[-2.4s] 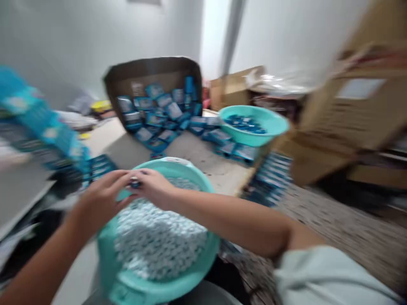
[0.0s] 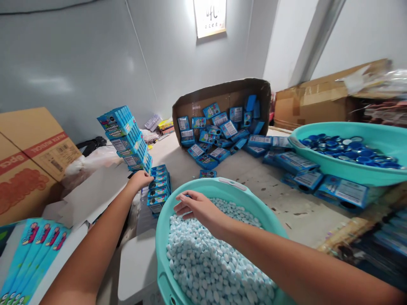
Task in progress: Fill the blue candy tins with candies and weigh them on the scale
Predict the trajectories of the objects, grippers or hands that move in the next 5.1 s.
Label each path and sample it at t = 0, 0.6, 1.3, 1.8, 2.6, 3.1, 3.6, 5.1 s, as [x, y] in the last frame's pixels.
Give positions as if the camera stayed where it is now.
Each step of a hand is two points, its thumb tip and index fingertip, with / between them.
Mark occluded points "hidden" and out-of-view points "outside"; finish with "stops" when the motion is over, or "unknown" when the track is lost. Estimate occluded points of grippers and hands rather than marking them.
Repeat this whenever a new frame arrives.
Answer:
round blue tin cap: [187, 195] [187, 196] [184, 198] [182, 200] [183, 199] [160, 196] hidden hidden
left hand: [154, 177]/[149, 181] [156, 176]/[155, 179] [158, 171]/[159, 175] [155, 171]/[157, 175] [171, 179]/[170, 176] [163, 193]/[167, 195] [154, 188]/[157, 191] [83, 259]/[84, 242]
right hand: [175, 194]/[177, 201] [173, 196]/[176, 202] [175, 198]/[175, 204] [172, 201]/[171, 207] [178, 193]/[173, 201] [189, 182]/[174, 194] [193, 178]/[180, 187] unknown

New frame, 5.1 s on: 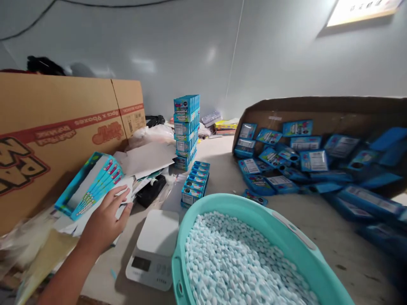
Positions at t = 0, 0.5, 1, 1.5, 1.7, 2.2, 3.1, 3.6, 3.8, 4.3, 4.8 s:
round blue tin cap: hidden hidden [245, 216] [191, 232] [194, 221] hidden hidden hidden hidden hidden hidden
round blue tin cap: hidden hidden hidden hidden hidden hidden [233, 201] [241, 199] [240, 198] hidden hidden
left hand: [131, 203]/[134, 191] [127, 206]/[129, 195] [169, 217]/[177, 212] [191, 237]/[194, 232] [191, 218]/[193, 217] [192, 180]/[187, 181] [210, 196]/[210, 182] [195, 195]/[199, 197] [181, 191]/[185, 195] [182, 198]/[187, 194] [185, 204]/[187, 198]

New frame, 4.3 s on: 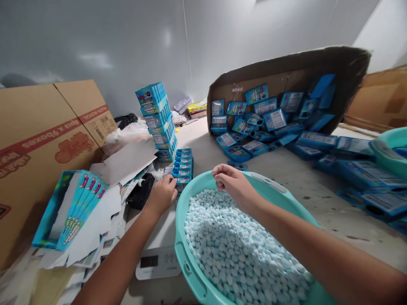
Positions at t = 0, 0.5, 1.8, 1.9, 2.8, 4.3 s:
display tray full of blue candy tins: [182, 168] [183, 167] [187, 146] [186, 146] [182, 146] [180, 147]
left hand: [173, 189]/[176, 183] [177, 192]/[178, 186] [189, 158]/[183, 153] unknown
right hand: [216, 178]/[214, 174] [214, 181]/[212, 180] [216, 176]/[213, 176] [215, 178]/[212, 177] [216, 180]/[213, 179] [199, 192]/[196, 187]

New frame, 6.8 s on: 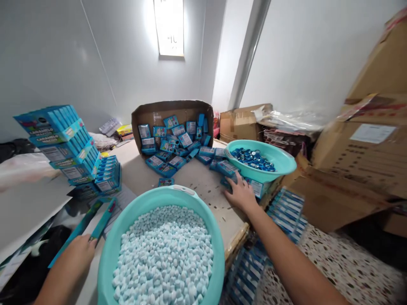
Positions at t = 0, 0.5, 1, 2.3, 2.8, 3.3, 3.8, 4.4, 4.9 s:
empty blue cardboard display tray: [88, 227] [80, 232] stops
blue candy tin: hidden [206, 193] [191, 200] [134, 217] [137, 226] [139, 229] [142, 228] [140, 228] [117, 225]
blue candy tin: [256, 188] [228, 198] hidden [222, 199] stops
handful of white candies: hidden hidden hidden hidden [162, 202] [150, 207] [148, 208] [128, 222] [126, 209]
right hand: [225, 188]/[226, 177] [200, 202]/[202, 186] [183, 219]/[184, 189] [142, 221]/[134, 238] [159, 187]/[158, 190] [147, 191]/[149, 193] [144, 194]/[146, 191] [131, 195]/[133, 206] [148, 203]/[148, 209]

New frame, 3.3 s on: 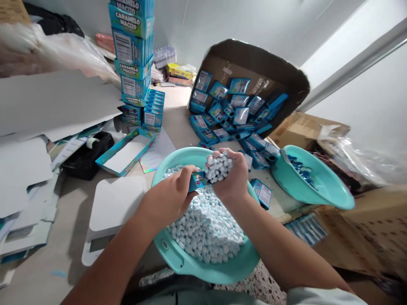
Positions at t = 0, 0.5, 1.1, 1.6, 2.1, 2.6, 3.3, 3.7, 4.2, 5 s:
blue candy tin: [198, 180] [199, 181] [196, 180] [178, 165] [182, 166] [184, 164] [184, 162] [197, 180] stops
handful of white candies: [218, 167] [218, 166] [208, 172] [191, 155] [195, 158] [195, 155] hidden hidden hidden hidden
left hand: [191, 189]/[196, 173] [191, 190]/[196, 173] [190, 189]/[194, 173] [189, 178]/[174, 157] [185, 179]/[175, 157] [187, 175]/[177, 157] [187, 171]/[175, 157] [191, 188]/[195, 172] stops
right hand: [225, 149]/[222, 152] [221, 151]/[221, 149] [229, 146]/[219, 158] [199, 159]/[195, 165] [175, 186]/[175, 182] [175, 193]/[174, 191] [190, 171]/[185, 172] [224, 150]/[222, 151] [225, 147]/[223, 153] [228, 145]/[222, 157]

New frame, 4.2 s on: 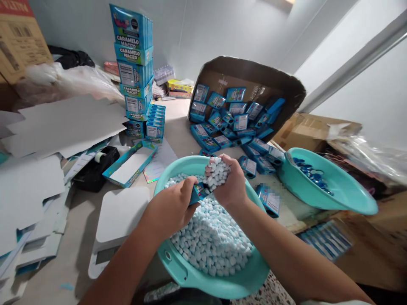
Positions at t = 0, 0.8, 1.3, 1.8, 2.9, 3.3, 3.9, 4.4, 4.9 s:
blue candy tin: [198, 192] [198, 190] [197, 190] [195, 186] [190, 180] [190, 178] [190, 179] [183, 174] [190, 179]
handful of white candies: [218, 173] [215, 175] [207, 180] [206, 180] [195, 175] hidden hidden hidden hidden
left hand: [193, 200]/[196, 183] [193, 199]/[194, 183] [193, 198]/[194, 182] [190, 195]/[193, 179] [185, 188]/[185, 174] [186, 188]/[185, 173] [187, 187]/[186, 172] [184, 184]/[176, 168] [185, 188]/[184, 173]
right hand: [221, 155]/[220, 160] [222, 153]/[219, 165] [219, 158]/[212, 169] [220, 153]/[210, 164] [196, 169]/[191, 171] [195, 171]/[193, 169] [198, 171]/[190, 168] [190, 191]/[192, 182] unknown

